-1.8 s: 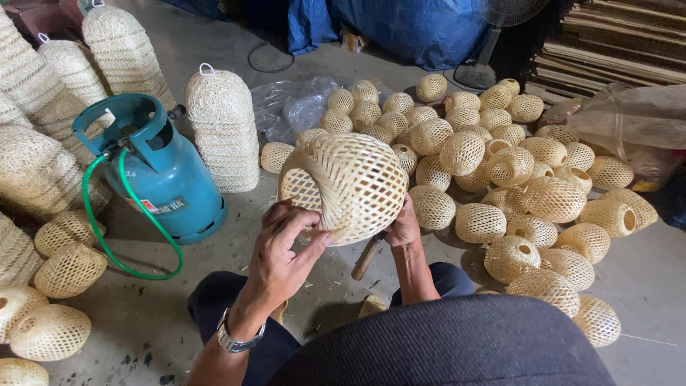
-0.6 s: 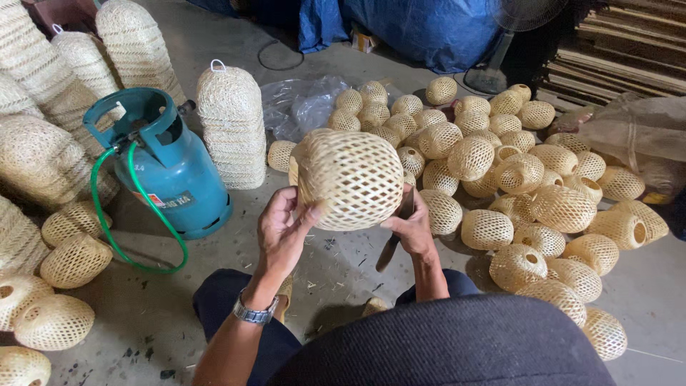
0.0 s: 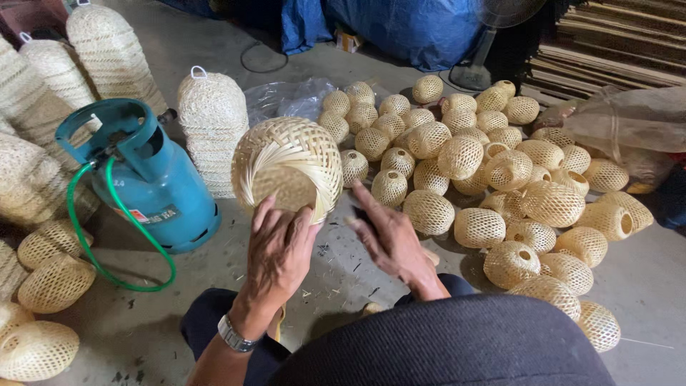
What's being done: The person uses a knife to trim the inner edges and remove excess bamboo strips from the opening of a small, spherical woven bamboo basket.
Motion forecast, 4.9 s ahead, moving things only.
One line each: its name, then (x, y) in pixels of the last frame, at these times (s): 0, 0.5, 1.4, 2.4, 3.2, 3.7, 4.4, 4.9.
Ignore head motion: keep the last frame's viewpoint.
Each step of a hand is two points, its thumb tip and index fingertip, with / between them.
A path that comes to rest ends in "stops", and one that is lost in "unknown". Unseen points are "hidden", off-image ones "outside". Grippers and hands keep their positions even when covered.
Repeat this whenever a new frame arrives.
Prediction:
woven bamboo basket: (287, 169) (289, 173) (323, 205) (329, 209) (328, 212) (302, 208) (309, 194) (326, 195)
knife with wooden handle: (399, 238) (398, 237) (380, 287) (370, 257) (340, 282) (361, 264) (364, 246) (371, 249)
left hand: (319, 224)/(310, 205) (316, 227)/(317, 208) (299, 223)/(297, 203) (340, 264)/(343, 231) (341, 275)/(287, 207) (286, 224)/(251, 179) (270, 204)/(266, 174) (283, 207)/(263, 177)
right hand: (352, 222)/(360, 183) (338, 224)/(335, 187) (375, 277)/(366, 276) (401, 212)/(361, 207) (338, 203)/(316, 209) (364, 208)/(346, 221) (361, 188)/(343, 194) (369, 185)/(350, 187)

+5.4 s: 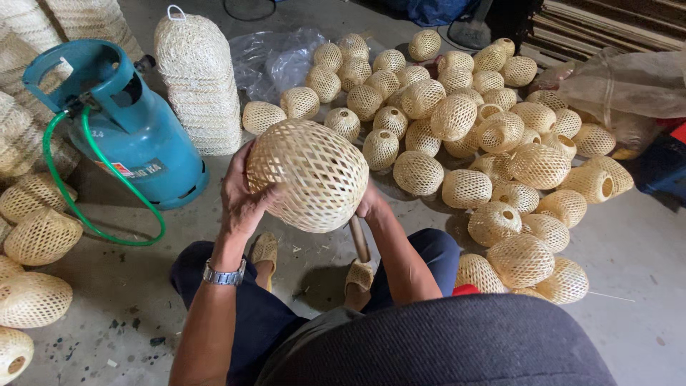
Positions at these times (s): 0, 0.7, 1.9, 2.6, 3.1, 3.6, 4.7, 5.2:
woven bamboo basket: (308, 175) (292, 164) (265, 138) (264, 139) (283, 149) (284, 147) (276, 141) (280, 150)
knife with wooden handle: (356, 227) (354, 206) (341, 212) (362, 228) (376, 239) (366, 209) (360, 239) (361, 181)
left hand: (281, 191)/(257, 140) (283, 174)/(236, 140) (263, 181)/(191, 155) (283, 191)/(197, 173) (253, 187)/(210, 155) (276, 187)/(207, 136) (266, 180)/(201, 131) (267, 185)/(215, 132)
right hand: (341, 168)/(328, 167) (332, 194)/(344, 146) (322, 201)/(332, 163) (321, 190)/(326, 163) (369, 180)/(373, 155) (323, 204)/(329, 156) (313, 248)/(302, 225) (338, 175)/(338, 154)

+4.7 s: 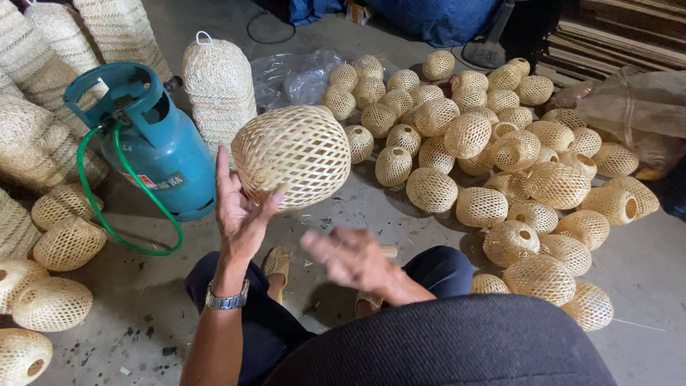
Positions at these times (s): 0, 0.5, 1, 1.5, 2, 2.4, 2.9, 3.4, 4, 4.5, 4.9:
woven bamboo basket: (290, 157) (294, 165) (296, 182) (297, 187) (300, 169) (307, 156) (311, 156) (311, 167) (264, 149) (169, 231) (209, 346)
knife with wooden handle: (370, 251) (371, 195) (373, 199) (364, 208) (402, 205) (382, 203) (380, 207) (383, 208) (373, 242) hidden hidden
left hand: (281, 193)/(222, 147) (282, 198)/(235, 148) (277, 199)/(249, 144) (281, 202)/(258, 144) (273, 205)/(238, 139) (282, 193)/(239, 134) (274, 193)/(271, 174) (267, 196)/(255, 163) (256, 197)/(234, 182) (157, 246)/(153, 252) (191, 333)/(180, 317)
right hand: (324, 259)/(314, 236) (349, 189)/(349, 169) (344, 209)/(329, 184) (351, 211)/(335, 188) (379, 169)/(375, 155) (356, 197)/(364, 145) (353, 206)/(363, 151) (357, 206)/(357, 166) (354, 201)/(351, 197) (320, 228)/(311, 229) (308, 233)/(302, 234)

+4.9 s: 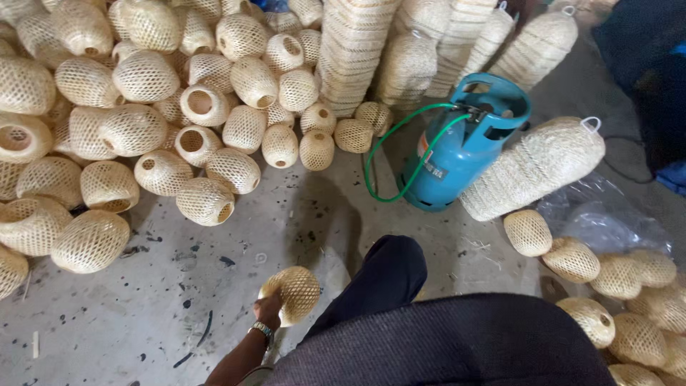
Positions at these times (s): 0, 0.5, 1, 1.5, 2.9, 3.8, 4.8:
woven bamboo basket: (289, 296) (37, 44) hidden hidden hidden hidden hidden
knife with wooden handle: hidden hidden hidden (454, 237) (438, 202) (523, 279) (614, 290)
woven bamboo basket: (635, 376) (635, 376) (635, 376) (635, 376) (635, 376) (436, 199) (487, 221)
left hand: (286, 277)/(287, 260) (153, 141)/(135, 131) (402, 224)/(398, 204) (321, 242)/(311, 225) (352, 310)/(347, 267) (396, 204)/(410, 194) (451, 231)/(458, 224)
right hand: (423, 276)/(415, 271) (410, 257)/(404, 253) (413, 236)/(409, 231) (438, 224)/(434, 218) (432, 211)/(442, 196) (524, 302)/(524, 269) (570, 289)/(600, 264)

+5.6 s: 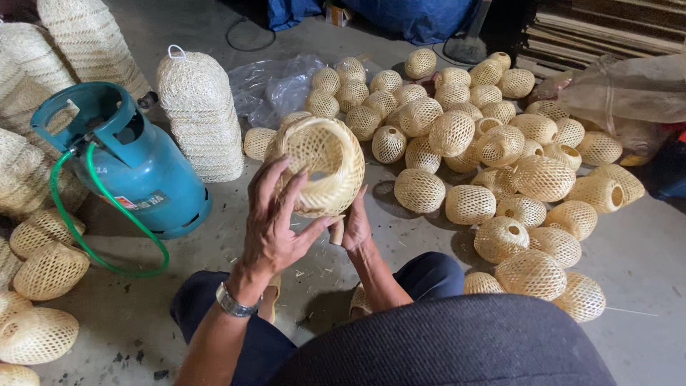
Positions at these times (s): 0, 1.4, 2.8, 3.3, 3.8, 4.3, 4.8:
knife with wooden handle: (340, 223) (384, 196) (379, 207) (332, 209) (307, 215) (335, 215) (354, 187)
woven bamboo basket: (315, 166) (330, 169) (286, 182) (253, 171) (244, 174) (253, 190) (245, 184)
left hand: (329, 221)/(298, 174) (309, 178)/(295, 153) (282, 206)/(279, 170) (260, 209)/(261, 173) (246, 220)/(247, 181) (253, 227)/(251, 193) (246, 219)/(241, 184)
right hand: (364, 186)/(337, 181) (382, 201)/(368, 189) (370, 204)/(363, 174) (315, 221)/(310, 174) (291, 224)/(276, 174) (299, 216)/(266, 193) (340, 164)/(332, 135)

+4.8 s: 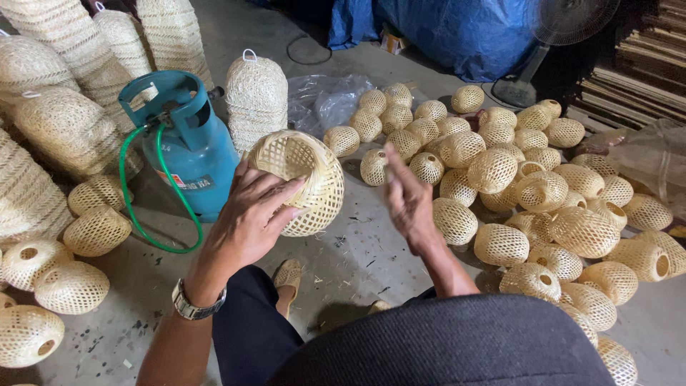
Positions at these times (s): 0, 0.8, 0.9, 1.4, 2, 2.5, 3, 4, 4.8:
knife with wooden handle: (399, 202) (348, 242) (348, 242) (341, 231) (406, 243) (456, 260) (484, 284) (481, 272) (475, 269)
woven bamboo basket: (293, 182) (280, 166) (278, 167) (273, 168) (350, 181) (415, 195) (454, 210) (448, 208) (437, 207)
left hand: (299, 212)/(301, 179) (318, 204)/(310, 176) (317, 203)/(311, 177) (315, 197)/(309, 174) (335, 209)/(322, 180) (379, 203)/(382, 197) (428, 231)/(429, 212) (426, 227)/(423, 186) (401, 228)/(399, 198)
right hand: (388, 178)/(387, 150) (324, 215)/(335, 173) (323, 213)/(331, 173) (322, 213)/(324, 180) (411, 199)/(401, 208) (459, 233)/(453, 219) (496, 257)/(489, 231) (481, 254)/(481, 231) (470, 254)/(479, 219)

